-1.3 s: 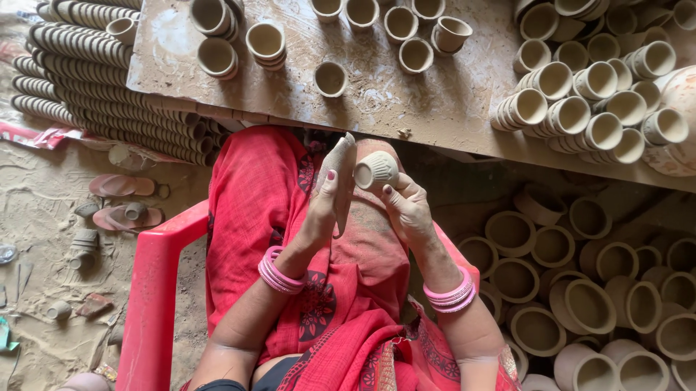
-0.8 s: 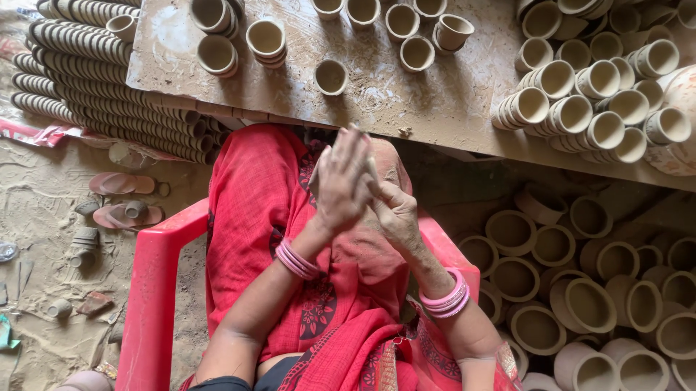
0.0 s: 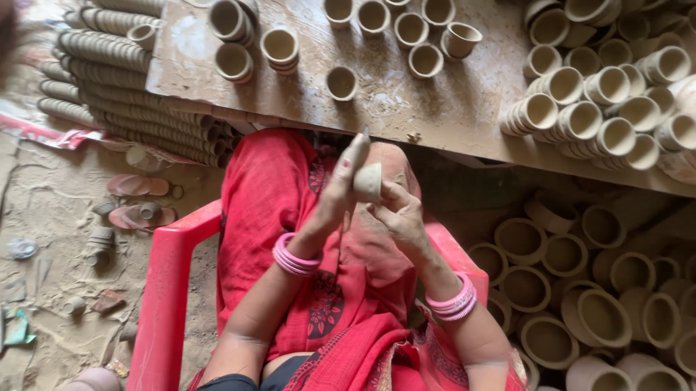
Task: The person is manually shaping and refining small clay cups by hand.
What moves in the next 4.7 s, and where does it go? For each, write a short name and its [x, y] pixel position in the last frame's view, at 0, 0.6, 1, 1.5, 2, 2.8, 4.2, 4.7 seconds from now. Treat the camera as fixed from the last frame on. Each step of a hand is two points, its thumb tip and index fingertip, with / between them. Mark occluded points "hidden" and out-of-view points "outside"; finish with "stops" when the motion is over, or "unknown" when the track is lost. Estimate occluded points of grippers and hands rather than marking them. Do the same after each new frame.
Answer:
small patterned clay cup: [368, 181] [387, 176] [388, 179] [371, 186] [368, 187] [363, 188] [383, 181] [377, 187]
clay-stained smoothing cloth: [355, 165] [348, 186] [348, 188] [360, 170] [331, 190] [340, 170] [327, 196] [345, 175]
left hand: [347, 159]/[357, 133] [386, 201]/[383, 168] [383, 201]/[383, 170] [359, 170]/[370, 156] [376, 193]/[375, 160] [328, 153]/[344, 131] [379, 214]/[385, 181] [372, 199]/[373, 171]
right hand: [374, 200]/[369, 185] [390, 195]/[388, 178] [390, 196]/[386, 182] [384, 203]/[375, 190] [378, 203]/[374, 188] [371, 213]/[364, 201] [380, 201]/[376, 186] [379, 203]/[373, 190]

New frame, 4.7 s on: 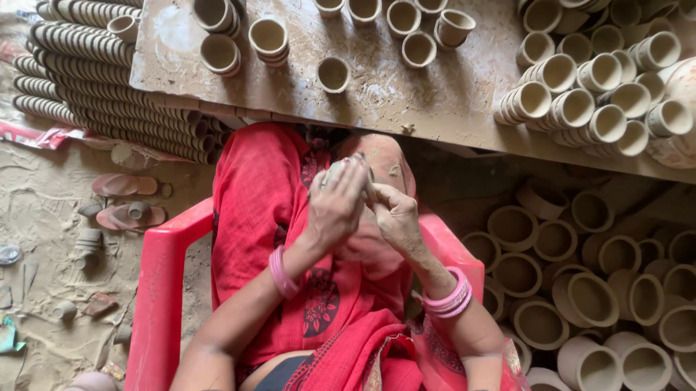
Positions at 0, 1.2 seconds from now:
small patterned clay cup: [369, 182] [356, 195]
left hand: [364, 196]/[364, 167] [335, 168]/[353, 157]
right hand: [371, 199]/[364, 186] [359, 212]/[355, 195]

